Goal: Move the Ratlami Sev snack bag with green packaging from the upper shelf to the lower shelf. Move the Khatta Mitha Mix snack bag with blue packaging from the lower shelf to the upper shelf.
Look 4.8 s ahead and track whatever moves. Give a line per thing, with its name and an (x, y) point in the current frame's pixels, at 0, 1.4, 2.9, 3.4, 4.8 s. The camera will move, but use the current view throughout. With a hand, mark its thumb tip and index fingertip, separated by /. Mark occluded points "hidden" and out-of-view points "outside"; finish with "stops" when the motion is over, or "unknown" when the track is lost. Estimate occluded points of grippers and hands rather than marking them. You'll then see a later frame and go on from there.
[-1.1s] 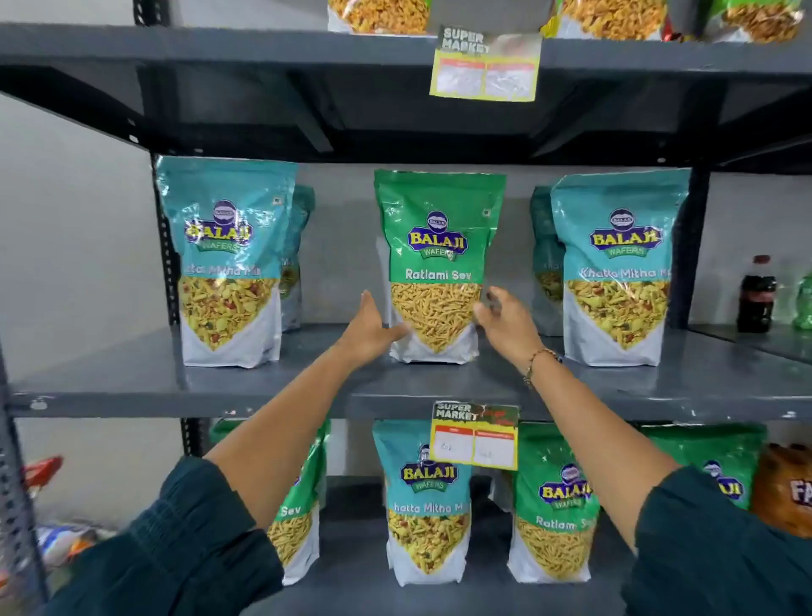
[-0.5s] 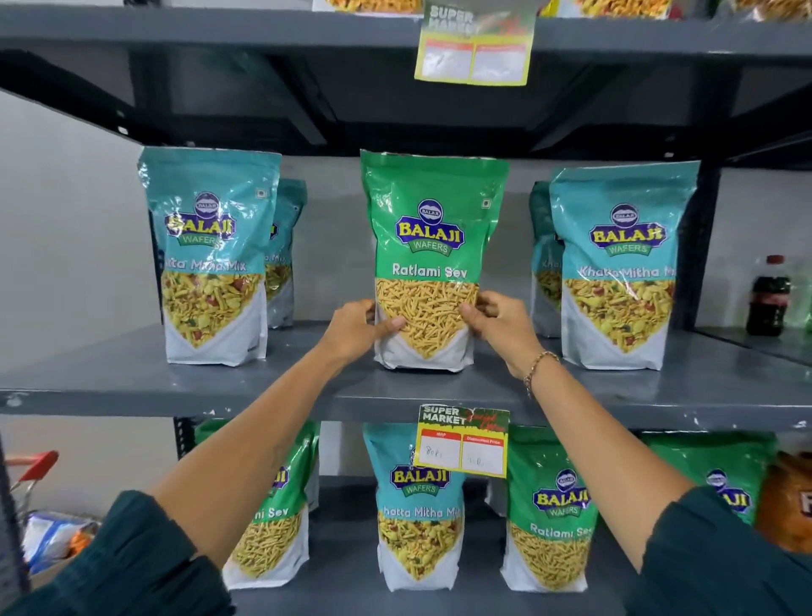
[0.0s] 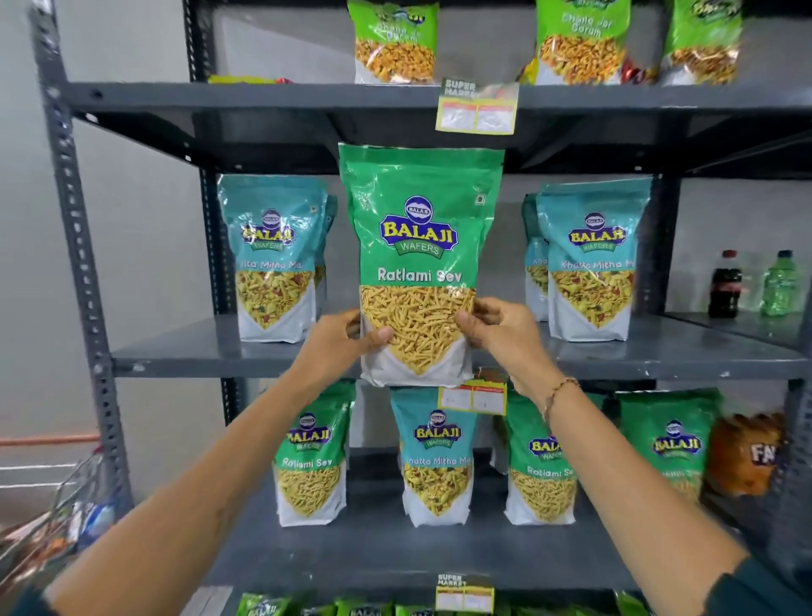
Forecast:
green Ratlami Sev snack bag: (419, 267) (346, 470) stops
blue Khatta Mitha Mix snack bag: (436, 455) (436, 455) (444, 458) (495, 492) (446, 249)
left hand: (395, 332)/(390, 332) (327, 524)/(315, 507) (419, 492)/(412, 477) (457, 541)/(447, 524) (418, 295)/(414, 284)
right hand: (454, 316)/(458, 304) (370, 515)/(375, 498) (455, 502)/(471, 489) (506, 555)/(521, 537) (466, 295)/(474, 282)

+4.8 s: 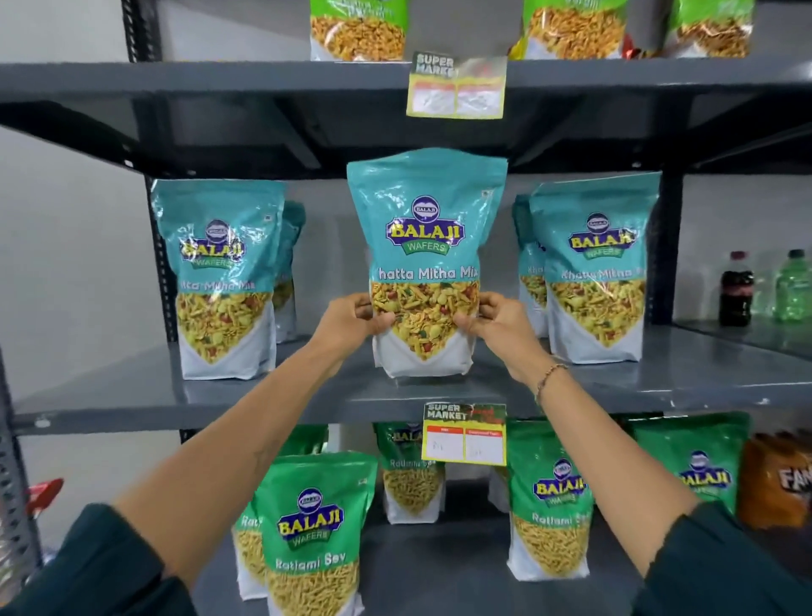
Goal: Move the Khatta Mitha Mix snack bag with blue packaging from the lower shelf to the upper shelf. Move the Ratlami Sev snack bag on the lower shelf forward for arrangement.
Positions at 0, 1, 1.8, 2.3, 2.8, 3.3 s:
green Ratlami Sev snack bag: (311, 544) (311, 544) (311, 544) (315, 532) (405, 500) (419, 497)
blue Khatta Mitha Mix snack bag: (426, 263) (426, 275) (429, 357) stops
left hand: (394, 320)/(389, 306) (410, 324)/(397, 317) (294, 527)/(305, 546) (295, 612)/(267, 579) (389, 569)/(365, 545) (404, 562)/(384, 541)
right hand: (452, 318)/(461, 302) (452, 317)/(465, 307) (365, 559)/(360, 562) (331, 607)/(352, 568) (423, 566)/(432, 541) (438, 560)/(445, 535)

